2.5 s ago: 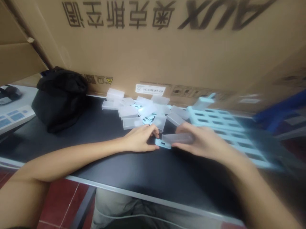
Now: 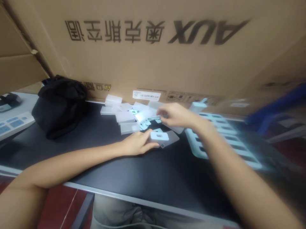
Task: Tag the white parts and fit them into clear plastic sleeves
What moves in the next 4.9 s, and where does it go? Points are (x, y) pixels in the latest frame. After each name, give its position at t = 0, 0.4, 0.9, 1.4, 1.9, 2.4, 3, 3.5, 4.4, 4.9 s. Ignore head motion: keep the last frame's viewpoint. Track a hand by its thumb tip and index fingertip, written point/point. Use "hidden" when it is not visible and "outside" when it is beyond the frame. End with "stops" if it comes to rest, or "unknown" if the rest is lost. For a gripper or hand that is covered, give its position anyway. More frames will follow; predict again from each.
clear plastic sleeve: (157, 141) (156, 140) (157, 140) (151, 133) (210, 106) (211, 111) (209, 113) (211, 112) stops
light blue slotted lid: (160, 135) (158, 133) (159, 134) (151, 125) (215, 100) (215, 106) stops
light blue plastic stick: (154, 118) (169, 125) (171, 127) (153, 121) (229, 95) (222, 102) (219, 104) stops
clear plastic sleeve: (170, 139) (170, 139) (170, 139) (170, 139) (170, 139) (170, 139) (164, 145) (158, 143) (148, 142) (147, 148)
light blue slotted lid: hidden hidden hidden hidden (159, 132) (159, 132) (159, 132) (159, 132) (162, 136) (152, 147)
left hand: (159, 146)/(153, 139) (155, 146)/(153, 138) (152, 148)/(153, 140) (152, 140)/(149, 129) (156, 146)/(159, 136) (157, 151)/(161, 141) (160, 158)/(155, 145) (154, 154)/(153, 134) (159, 156)/(151, 127) (160, 162)/(154, 141)
right hand: (163, 118)/(158, 117) (174, 126)/(168, 129) (173, 130)/(165, 132) (144, 135)/(153, 123) (199, 106)/(219, 96) (203, 109)/(219, 106) (200, 113)/(221, 106) (175, 121)/(174, 117) (163, 136)/(159, 129) (152, 148)/(157, 149)

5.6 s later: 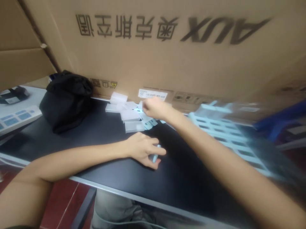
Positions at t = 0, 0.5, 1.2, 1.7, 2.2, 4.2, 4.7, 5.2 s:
clear plastic sleeve: hidden hidden (156, 144) (160, 141) (159, 142) hidden hidden (236, 118)
light blue slotted lid: (156, 153) (157, 155) (162, 136) (162, 136) (162, 137) hidden hidden (240, 113)
light blue plastic stick: hidden (137, 108) (153, 101) hidden hidden hidden hidden (248, 109)
left hand: (158, 160)/(156, 154) (158, 161)/(157, 154) (162, 143)/(161, 134) (162, 151)/(159, 135) (162, 151)/(160, 139) (158, 151)/(160, 148) (159, 151)/(159, 149) (156, 150)/(158, 151)
right hand: (149, 109)/(146, 112) (142, 111)/(139, 109) (164, 101)/(155, 103) unknown

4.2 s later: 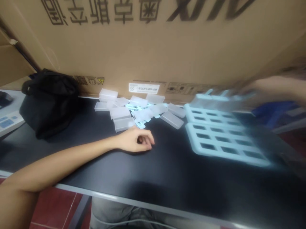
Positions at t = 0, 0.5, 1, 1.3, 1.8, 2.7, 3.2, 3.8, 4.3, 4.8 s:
clear plastic sleeve: (172, 120) (172, 120) (172, 120) (172, 120) (168, 122) (173, 123) (156, 132) (152, 134) (148, 144) (149, 146)
light blue slotted lid: hidden hidden hidden hidden (152, 127) (153, 139) (152, 140) (142, 137) (156, 141) (153, 141)
left hand: (150, 149)/(152, 146) (151, 149)/(151, 147) (148, 148)/(151, 149) (149, 143)/(152, 138) (151, 143)/(155, 132) (149, 143)/(148, 135) (150, 143)/(148, 131) (147, 143)/(146, 134) (152, 150)/(153, 140) (153, 151)/(151, 139)

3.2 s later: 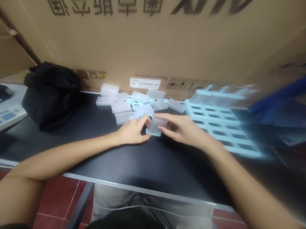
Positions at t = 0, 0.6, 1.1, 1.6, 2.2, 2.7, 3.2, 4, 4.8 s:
clear plastic sleeve: (157, 125) (154, 127) (150, 135) (149, 137) (154, 136) (154, 134) (154, 135) (155, 134) (208, 105)
light blue slotted lid: (153, 133) (144, 130) (157, 132) (153, 132) (158, 130) (158, 129) (157, 129) (159, 129) (211, 96)
light blue plastic stick: hidden hidden hidden (141, 98) (170, 98) (170, 120) (178, 122) (162, 129) (216, 86)
left hand: (150, 136)/(149, 125) (148, 136)/(147, 127) (153, 141)/(155, 131) (154, 143)/(152, 131) (154, 142)/(158, 127) (155, 141)/(159, 124) (153, 141)/(159, 124) (152, 141)/(158, 119) (155, 143)/(158, 131)
right hand: (161, 127)/(151, 116) (156, 132)/(157, 128) (143, 102)/(143, 102) (147, 102)/(144, 101) (179, 96)/(176, 102) (175, 110)/(182, 118) (182, 114)/(187, 122) (170, 125)/(173, 132) (193, 100)/(207, 90)

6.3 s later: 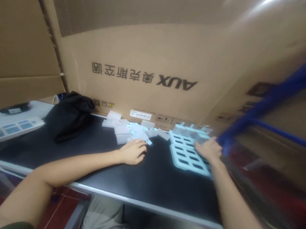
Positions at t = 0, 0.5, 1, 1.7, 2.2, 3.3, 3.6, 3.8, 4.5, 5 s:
clear plastic sleeve: (152, 133) (152, 133) (154, 139) (158, 147) (153, 146) (154, 147) (154, 148) (153, 147) (146, 151) (149, 154)
light blue slotted lid: (149, 142) (149, 142) (151, 154) (150, 153) (149, 152) (152, 154) (152, 154) (151, 153) (143, 144) (152, 150)
left hand: (144, 155)/(145, 152) (146, 156)/(147, 151) (148, 160)/(146, 158) (148, 157)/(147, 148) (148, 156)/(146, 148) (146, 155)/(146, 149) (147, 156)/(147, 149) (147, 156)/(147, 148) (149, 149)/(147, 142) (151, 160)/(156, 148)
right hand: (196, 139)/(217, 134) (159, 140)/(152, 129) (156, 144)/(157, 141) (160, 147)/(159, 145) (153, 147)/(152, 144) (156, 150)/(156, 147) (156, 151)/(157, 149) (154, 151)/(155, 147) (152, 132)/(153, 130) (154, 137)/(155, 136)

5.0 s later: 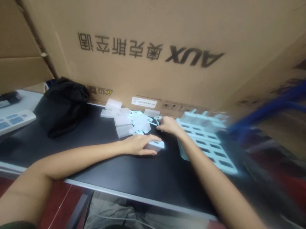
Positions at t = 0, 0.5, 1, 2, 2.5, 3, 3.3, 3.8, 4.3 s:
clear plastic sleeve: (153, 148) (155, 145) (154, 142) (205, 127) (208, 127) stops
light blue slotted lid: (157, 144) (155, 140) (153, 137) (208, 120) (211, 122) stops
light blue plastic stick: (157, 122) (164, 134) (154, 134) (212, 117) (214, 118) stops
clear plastic sleeve: hidden hidden hidden (144, 126) (144, 126) (145, 124) (148, 130) (153, 141) (155, 139)
light blue slotted lid: hidden hidden hidden hidden hidden hidden hidden (152, 120) (166, 124)
left hand: (155, 155)/(160, 141) (157, 152)/(156, 136) (149, 148)/(153, 126) (152, 147)/(155, 142) (152, 146)/(153, 147) (149, 142)/(152, 140) (149, 144)/(153, 140) (148, 146)/(153, 141) (151, 144)/(155, 136)
right hand: (158, 127)/(159, 126) (161, 136)/(161, 139) (151, 142)/(155, 124) (199, 123)/(209, 119) (206, 120)/(209, 122) (179, 118)/(179, 117) (156, 119)/(155, 119) (153, 120)/(152, 116) (167, 126)/(167, 124)

